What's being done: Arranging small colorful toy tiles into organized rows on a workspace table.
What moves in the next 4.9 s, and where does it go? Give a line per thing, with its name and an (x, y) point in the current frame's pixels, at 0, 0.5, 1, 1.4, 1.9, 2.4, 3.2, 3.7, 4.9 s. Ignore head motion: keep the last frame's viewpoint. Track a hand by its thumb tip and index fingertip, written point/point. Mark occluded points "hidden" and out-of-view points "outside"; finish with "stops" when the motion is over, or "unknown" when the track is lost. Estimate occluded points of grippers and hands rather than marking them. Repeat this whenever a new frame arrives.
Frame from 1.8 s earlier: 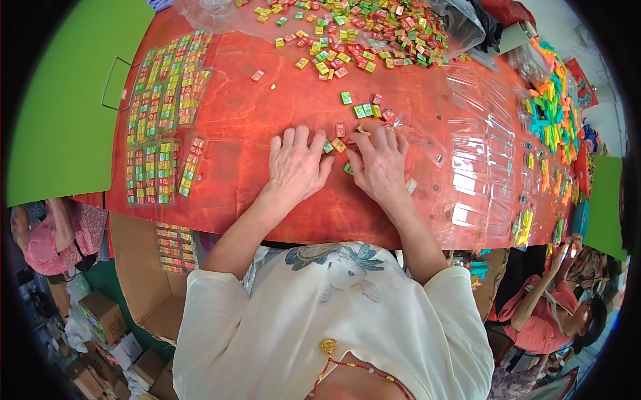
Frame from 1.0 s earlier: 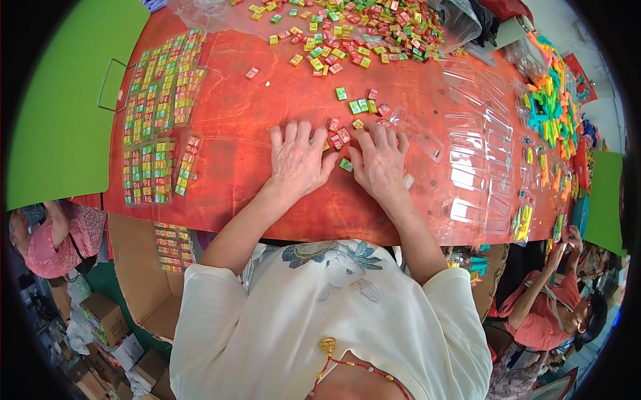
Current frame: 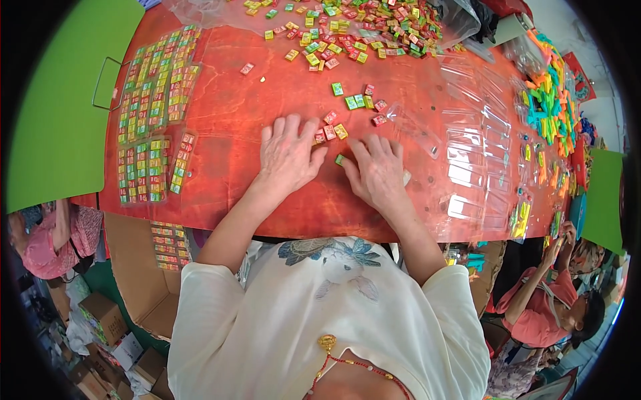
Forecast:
row of colorful toy tiles: (327, 133) (326, 132) (319, 135) (320, 132) (321, 133) (332, 164) (326, 187) (332, 180) (182, 148)
clear plastic tray: (414, 131) (414, 131) (404, 133) (352, 186) (332, 183) (332, 183) (326, 189) (333, 181) (182, 151)
left hand: (319, 149)/(315, 120) (309, 155)/(305, 123) (298, 157)/(293, 127) (293, 160)/(288, 127) (307, 149)/(306, 128) (317, 175)/(319, 159) (318, 209)/(312, 165) (322, 197)/(326, 169) (195, 162)/(182, 135)
right hand: (348, 162)/(351, 143) (357, 134)/(363, 126) (405, 156)/(409, 142) (366, 204)/(359, 189) (342, 140)/(340, 123) (354, 172)/(352, 157) (354, 194)/(348, 178) (362, 183)/(358, 162) (365, 183)/(361, 165)

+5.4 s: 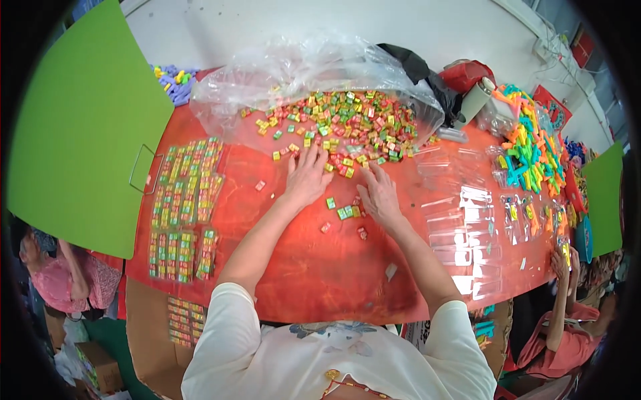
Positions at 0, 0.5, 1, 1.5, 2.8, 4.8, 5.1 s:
handful of colorful toy tiles: (349, 112) (357, 109) (353, 112) (331, 172) (305, 184) stops
clear plastic tray: hidden hidden hidden hidden (459, 239) (365, 222) (348, 229)
clear plastic tray: hidden hidden hidden hidden (459, 257) (379, 246) (364, 242)
clear plastic tray: hidden hidden hidden hidden hidden (394, 270) (380, 274)
clear plastic tray: hidden hidden hidden hidden (466, 286) (411, 296) (382, 294)
left hand: (332, 175)/(325, 153) (340, 110)/(336, 93) (351, 92)/(354, 91) (320, 158)/(324, 142) (340, 290)/(344, 252) (306, 206)/(305, 183) (302, 230)/(307, 208)
right hand: (359, 188)/(363, 167) (372, 112)/(390, 101) (361, 99)/(356, 99) (323, 155)/(328, 146) (344, 271)/(344, 243) (354, 270)/(358, 241) (329, 252)/(334, 227)

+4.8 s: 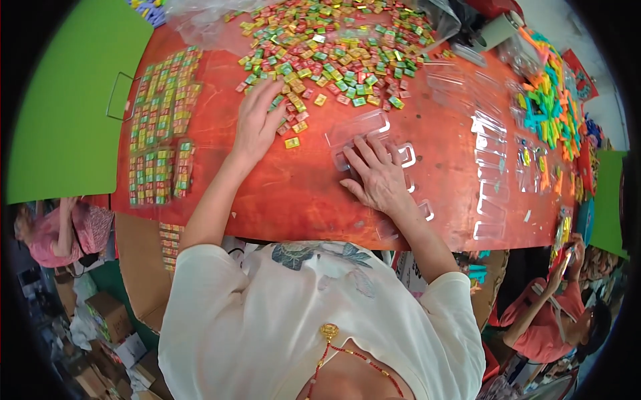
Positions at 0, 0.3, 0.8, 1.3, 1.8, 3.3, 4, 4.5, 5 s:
row of colorful toy tiles: hidden hidden hidden hidden hidden (269, 134) (273, 133) (268, 133) (275, 122)
clear plastic tray: (358, 128) (337, 134) (339, 132) (337, 120) (306, 155) (297, 157) stops
clear plastic tray: (373, 157) (355, 151) (346, 151) (332, 137) (307, 175) stops
clear plastic tray: (389, 187) (373, 190) (343, 173) (343, 173) (321, 196) stops
clear plastic tray: (406, 220) (374, 214) (368, 211) (368, 211) (331, 218) (323, 215) stops
left hand: (288, 108)/(288, 82) (286, 136)/(292, 111) (297, 153)/(299, 125) (274, 149)/(264, 119) (258, 147)/(253, 129) (258, 127)/(253, 117) (261, 147)/(256, 132) (263, 145)/(256, 130) (284, 138)/(280, 123)
right hand: (343, 183)/(349, 150) (315, 161)/(322, 132) (367, 147)/(365, 127) (334, 149)/(330, 125) (302, 193)/(290, 168) (283, 135)/(280, 122) (294, 133)/(292, 122) (278, 120)/(272, 109) (297, 97)/(297, 91)

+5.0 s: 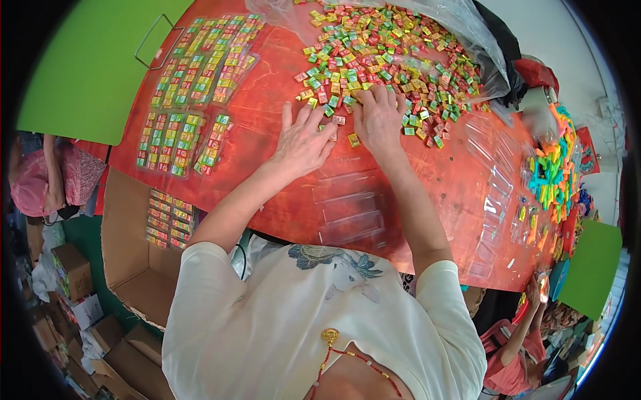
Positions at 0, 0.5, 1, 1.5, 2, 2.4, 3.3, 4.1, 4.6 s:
row of colorful toy tiles: (327, 123) (334, 132) (341, 132) (331, 130) (332, 130) (340, 133) (353, 162) stops
clear plastic tray: (339, 164) (339, 164) (339, 164) (339, 164) (339, 164) (339, 164) (352, 159) stops
left hand: (330, 142)/(332, 126) (331, 138)/(329, 117) (335, 143)/(341, 121) (310, 147)/(308, 118) (320, 141)/(319, 122) (326, 143)/(326, 129) (339, 183)/(342, 145) (341, 181)/(342, 141) (333, 172)/(333, 137)
right hand: (356, 106)/(358, 101) (353, 144)/(356, 132) (351, 138)/(350, 121) (360, 136)/(358, 125) (345, 136)/(350, 126) (354, 140)/(358, 130) (382, 159)/(383, 155) (378, 159)/(381, 152) (377, 156)/(380, 149)

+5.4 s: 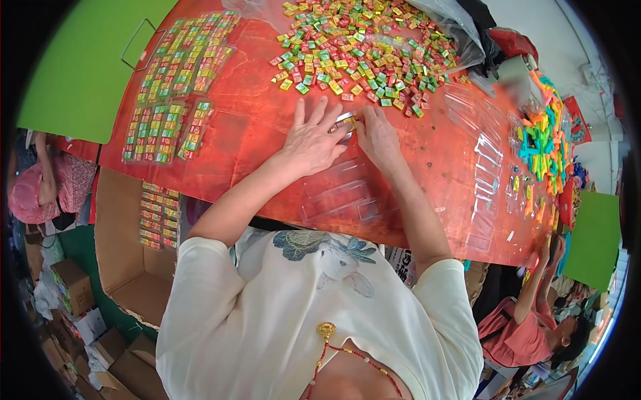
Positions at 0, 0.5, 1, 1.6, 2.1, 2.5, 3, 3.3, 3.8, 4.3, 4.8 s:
row of colorful toy tiles: (340, 127) (342, 126) (340, 125) (338, 129) (322, 117) (278, 113) (203, 116) (202, 113) (197, 131) stops
clear plastic tray: (340, 126) (342, 127) (340, 126) (338, 130) (323, 118) (279, 114) (203, 116) (202, 113) (197, 131) stops
clear plastic tray: (333, 175) (333, 175) (333, 175) (333, 175) (333, 175) (333, 175) (333, 175) (333, 175) (333, 159) (336, 136) (336, 136)
clear plastic tray: (338, 195) (338, 195) (338, 195) (338, 195) (338, 195) (338, 195) (338, 195) (338, 195) (330, 178) (338, 161) (338, 161)
row of colorful toy tiles: hidden hidden hidden hidden hidden hidden hidden hidden hidden (342, 92) (315, 104)
left hand: (341, 149)/(346, 125) (336, 145)/(341, 114) (333, 139)/(336, 112) (330, 139)/(335, 113) (321, 132)/(316, 104) (282, 128)/(275, 104) (213, 128)/(201, 109) (206, 128)/(196, 104) (282, 152)/(280, 118) (332, 117)/(336, 89) (291, 115)/(299, 89)
right hand: (357, 122)/(361, 116) (362, 118)/(363, 113) (353, 126)/(353, 115) (350, 122)/(354, 116) (348, 112)/(348, 100) (345, 116)/(344, 106) (349, 118)/(347, 109) (350, 122)/(347, 115) (335, 187)/(329, 162) (351, 111)/(355, 89) (335, 121)/(336, 107)

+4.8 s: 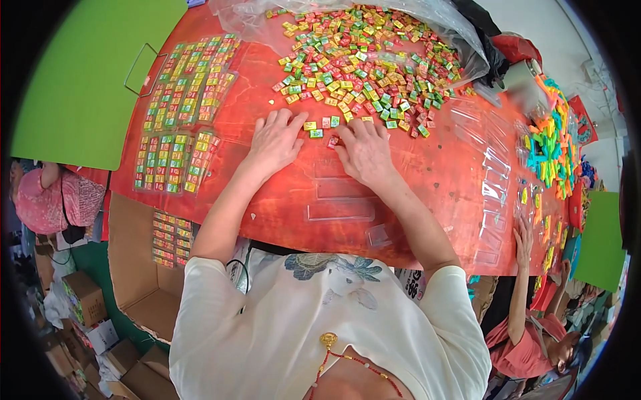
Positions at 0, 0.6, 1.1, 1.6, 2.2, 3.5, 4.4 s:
row of colorful toy tiles: (320, 129) (320, 136) (328, 139) (330, 138) (334, 139) (331, 138) (336, 137)
left hand: (297, 140)/(304, 114) (306, 142)/(309, 121) (324, 147)/(329, 124) (324, 146)/(324, 127) (329, 149)/(334, 131) (331, 146)/(330, 128) (334, 145)/(335, 129)
right hand: (341, 146)/(341, 132) (333, 136)/(333, 123) (352, 126)/(352, 115) (348, 145)/(351, 135) (365, 139)/(367, 129) (353, 156)/(359, 151) (382, 137)/(386, 132)

